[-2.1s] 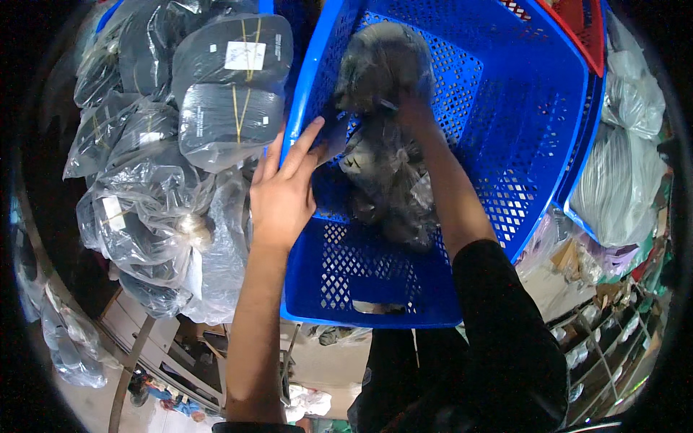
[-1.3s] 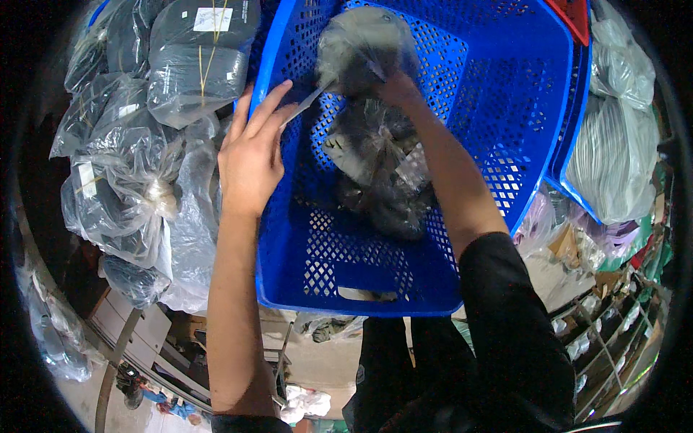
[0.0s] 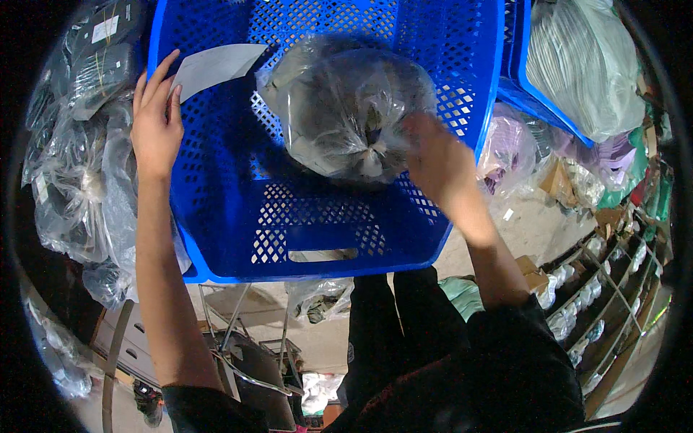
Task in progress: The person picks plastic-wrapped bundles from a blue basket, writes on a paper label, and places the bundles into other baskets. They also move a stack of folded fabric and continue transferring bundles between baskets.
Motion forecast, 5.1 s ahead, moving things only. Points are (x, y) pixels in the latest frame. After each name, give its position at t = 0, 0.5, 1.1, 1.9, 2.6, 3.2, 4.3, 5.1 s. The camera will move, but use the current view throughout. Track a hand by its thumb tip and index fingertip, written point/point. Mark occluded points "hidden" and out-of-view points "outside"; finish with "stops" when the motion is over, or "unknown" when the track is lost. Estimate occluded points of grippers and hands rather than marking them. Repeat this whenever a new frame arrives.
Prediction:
white pen with blue cap: hidden hidden (290, 34) hidden hidden hidden (330, 79) (401, 154)
knotted clear bag with tan label: (357, 114) (339, 104) (330, 98) (335, 95) (334, 96) (337, 79) (337, 109) (348, 107)
left hand: (175, 83)/(174, 80) (174, 83)/(174, 74) (171, 82)/(173, 65) (168, 83)/(169, 58) (169, 83)/(167, 60) (167, 84)/(166, 61) (167, 83)/(168, 62) (163, 80)/(162, 64)
right hand: (405, 156)/(398, 123) (357, 122)/(359, 113) (312, 58)/(320, 46) (310, 58)/(330, 56) (309, 58)/(334, 37) (318, 27)/(335, 21) (352, 87)/(353, 69) (375, 144)/(382, 141)

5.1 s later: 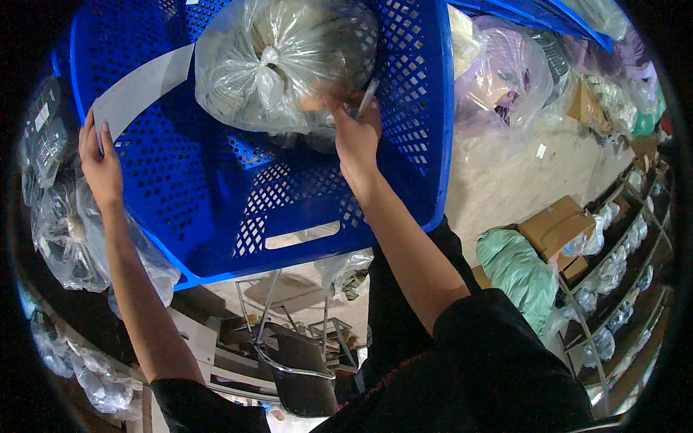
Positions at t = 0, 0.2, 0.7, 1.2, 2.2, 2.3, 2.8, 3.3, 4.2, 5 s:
white paper strip: (143, 84) (140, 86) (137, 89) (135, 90) (136, 89) (139, 88) (140, 87) (328, 167) (341, 209) (340, 214)
white pen with blue cap: (367, 99) (361, 78) (363, 20) (347, 1) (353, 13) (353, 8) (423, 81) (499, 212) (374, 269) (370, 275)
knotted clear bag with tan label: (284, 67) (277, 66) (261, 55) (252, 51) (257, 52) (258, 51) (252, 3) hidden hidden hidden
left hand: (102, 124)/(100, 110) (102, 124)/(99, 111) (102, 127)/(102, 114) (102, 127)/(100, 113) (104, 127)/(101, 114) (103, 128)/(103, 115) (103, 120)/(102, 108) (269, 245)/(270, 221) (308, 269)/(308, 251) (308, 269)/(311, 253)
right hand: (329, 96)/(341, 90) (324, 82)/(332, 80) (321, 28)/(318, 40) (306, 11)/(308, 17) (306, 32)/(314, 20) (305, 31)/(313, 19) outside (514, 178)/(452, 179) (323, 254)/(330, 255) (322, 258)/(328, 257)

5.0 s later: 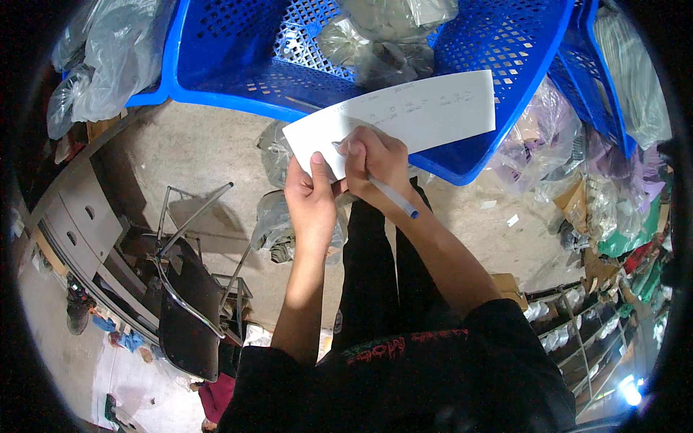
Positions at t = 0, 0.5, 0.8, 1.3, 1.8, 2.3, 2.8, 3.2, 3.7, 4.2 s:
white paper strip: (390, 115) (391, 114) (391, 114) (392, 113) (366, 115) (271, 39) (270, 38) (271, 47) stops
white pen with blue cap: (388, 193) (389, 191) (388, 191) (391, 192) (424, 161) (352, 202) (349, 206) (375, 255) (437, 371) hidden
large clear bag of grey pieces: (362, 177) (362, 177) (362, 177) (362, 177) (362, 177) (341, 157) (347, 158) (358, 163) (433, 272) hidden
left hand: (313, 153)/(320, 143) (316, 153)/(320, 139) (315, 153)/(321, 141) (314, 153)/(320, 141) (296, 149)/(303, 137) (229, 42)/(224, 52) (234, 43)/(229, 51) (237, 47)/(233, 54) (239, 48)/(234, 54) (245, 52)/(240, 61)
right hand: (345, 144)/(352, 148) (349, 138)/(352, 144) (350, 137)/(357, 145) (351, 137)/(359, 144) (384, 135)/(377, 152) (372, 199)/(359, 180) (365, 208)/(360, 188) (385, 210)/(388, 206) (446, 382)/(453, 370) unknown

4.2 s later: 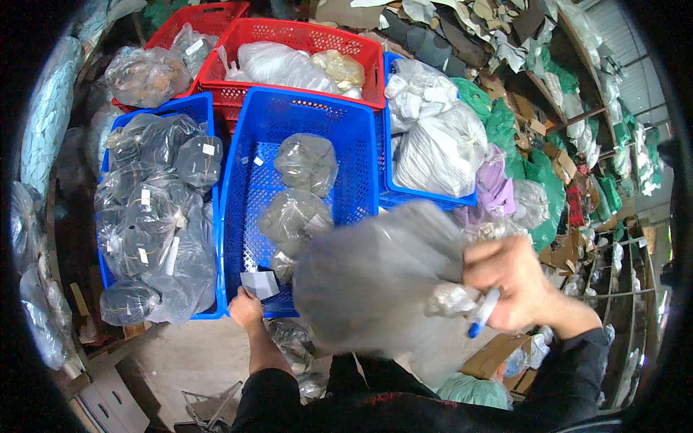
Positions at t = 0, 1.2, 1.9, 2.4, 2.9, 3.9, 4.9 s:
white paper strip: (260, 284) (258, 279) (257, 286) (251, 285) (245, 285) (252, 285) (374, 373)
white pen with blue cap: (483, 312) (394, 336) (380, 321) (373, 313) (397, 307) (462, 286) (325, 344)
large clear bag of grey pieces: (379, 284) (287, 180) stops
clear bag of white pieces: hidden hidden hidden (370, 299) (358, 312) (417, 301) (399, 278)
left hand: (246, 289)/(244, 294) (244, 285)/(241, 290) (237, 279)/(216, 273) (228, 284)/(213, 281) (222, 285)/(207, 283) (230, 286)/(217, 284) (376, 393)/(372, 392)
right hand: (466, 306)/(490, 288) (395, 339)/(385, 325) (366, 310)/(374, 304) (371, 317)/(373, 322) (378, 337)/(382, 336) (456, 290)/(446, 291) (336, 341)/(326, 338)

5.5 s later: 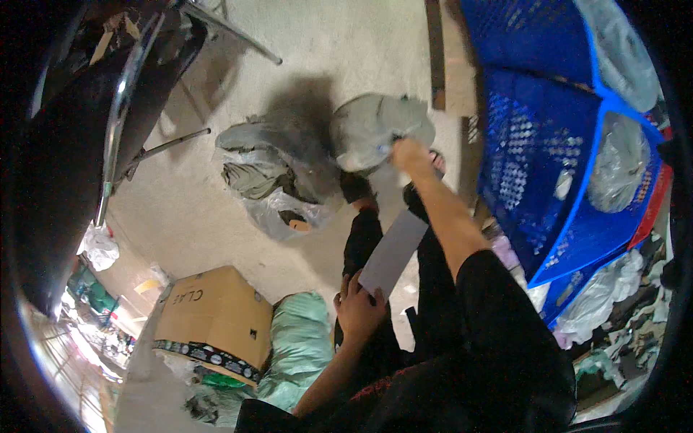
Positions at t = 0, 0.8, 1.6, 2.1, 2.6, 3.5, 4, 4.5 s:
round clear bag of olive pieces: (379, 130) (630, 239) hidden hidden hidden hidden hidden hidden
left hand: (377, 293)/(367, 285) (340, 259)/(334, 261) unknown
right hand: (397, 158)/(398, 154) (640, 293)/(648, 281) unknown

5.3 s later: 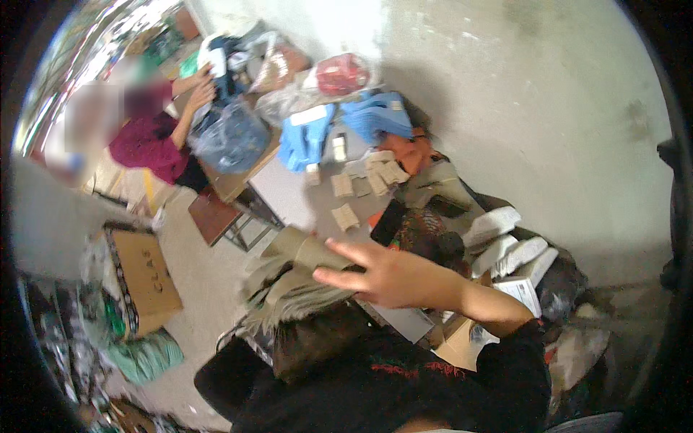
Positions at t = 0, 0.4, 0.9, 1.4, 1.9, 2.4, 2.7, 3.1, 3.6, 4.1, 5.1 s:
banded stack of olive fabric: (316, 341) (305, 349) (315, 347) (305, 382) outside outside outside outside outside outside outside
stack of olive fabric: (298, 281) (288, 293) (298, 292) (275, 337) (270, 418) outside outside outside outside outside outside
banded stack of grey-green fabric: (439, 189) (434, 183) (433, 187) (550, 207) (560, 297) (465, 328) (245, 398) (160, 389) (169, 409) (245, 393) (240, 365)
left hand: (271, 268)/(278, 258) (257, 293)/(264, 281) (253, 317)/(258, 302) (243, 368)/(245, 350) (246, 428)/(240, 411) outside outside outside outside outside outside
right hand: (359, 296)/(322, 277) (448, 189)/(449, 160) (450, 200)/(454, 174) (570, 244)/(568, 240) (535, 305)/(538, 287) (432, 327)/(443, 298) (274, 384)/(233, 357) (178, 378)/(163, 368) (179, 404)/(182, 395) (252, 390)/(260, 380) (246, 363)/(255, 352)

